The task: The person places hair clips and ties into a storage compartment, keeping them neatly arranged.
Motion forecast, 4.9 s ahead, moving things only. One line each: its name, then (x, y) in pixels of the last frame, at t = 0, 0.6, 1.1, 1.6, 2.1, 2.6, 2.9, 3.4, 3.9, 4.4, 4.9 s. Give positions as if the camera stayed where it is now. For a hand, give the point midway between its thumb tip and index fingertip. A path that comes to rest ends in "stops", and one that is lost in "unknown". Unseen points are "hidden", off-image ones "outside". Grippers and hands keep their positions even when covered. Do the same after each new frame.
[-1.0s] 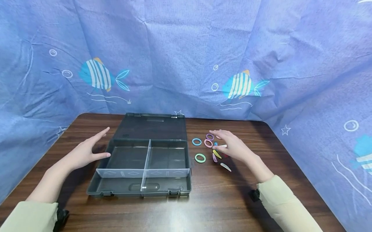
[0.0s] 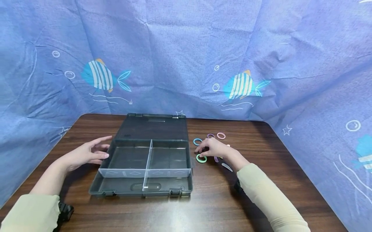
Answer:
green hair tie: (201, 159) (202, 159) (202, 154) (199, 148) (187, 141) (171, 135) (159, 136) (143, 140) (130, 151) (125, 159) (117, 164)
right hand: (198, 155) (199, 157) (200, 152) (197, 146) (184, 138) (168, 132) (155, 133) (137, 138) (124, 149) (120, 156) (114, 161)

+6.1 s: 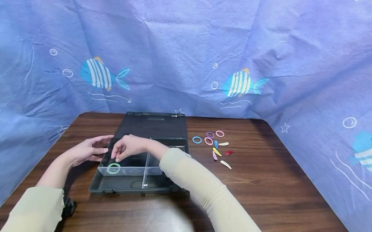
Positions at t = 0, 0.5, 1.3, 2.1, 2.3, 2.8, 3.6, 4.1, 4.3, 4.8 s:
right hand: (113, 161) (122, 157) (146, 153) (180, 142) (188, 140) (195, 139) stops

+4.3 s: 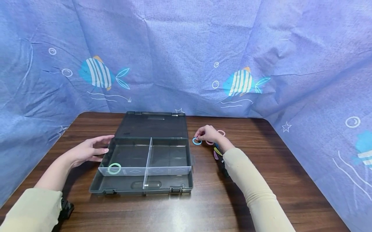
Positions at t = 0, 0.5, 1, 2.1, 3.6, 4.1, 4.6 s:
blue hair tie: (197, 141) (197, 140) (199, 136) (190, 128) (149, 130) (135, 137) (127, 152)
right hand: (196, 139) (197, 138) (198, 134) (189, 125) (146, 125) (131, 133) (122, 149)

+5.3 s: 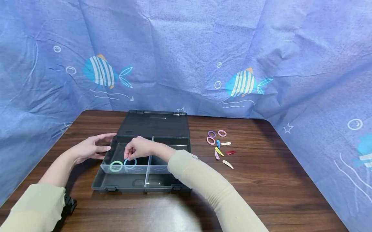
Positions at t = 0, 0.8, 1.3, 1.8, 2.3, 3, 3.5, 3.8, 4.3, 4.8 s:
right hand: (125, 160) (124, 160) (132, 152) (146, 143) (161, 140) (185, 139) (199, 139) (204, 138) (210, 138) (213, 139)

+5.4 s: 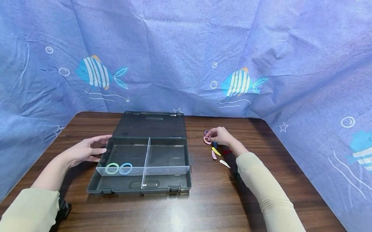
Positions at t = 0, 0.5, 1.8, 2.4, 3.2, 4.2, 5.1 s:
pink hair tie: (208, 140) (208, 142) (205, 139) (197, 135) (178, 128) (147, 138) (136, 161)
right hand: (208, 139) (209, 139) (204, 137) (195, 132) (175, 124) (141, 135) (129, 159)

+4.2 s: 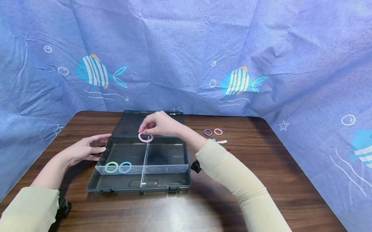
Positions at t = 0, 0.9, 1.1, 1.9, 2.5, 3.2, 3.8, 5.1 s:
pink hair tie: (145, 137) (134, 159) (135, 162) (137, 168) stops
right hand: (140, 134) (128, 157) (128, 160) (132, 166) (129, 163) (135, 150) (149, 138) (198, 122)

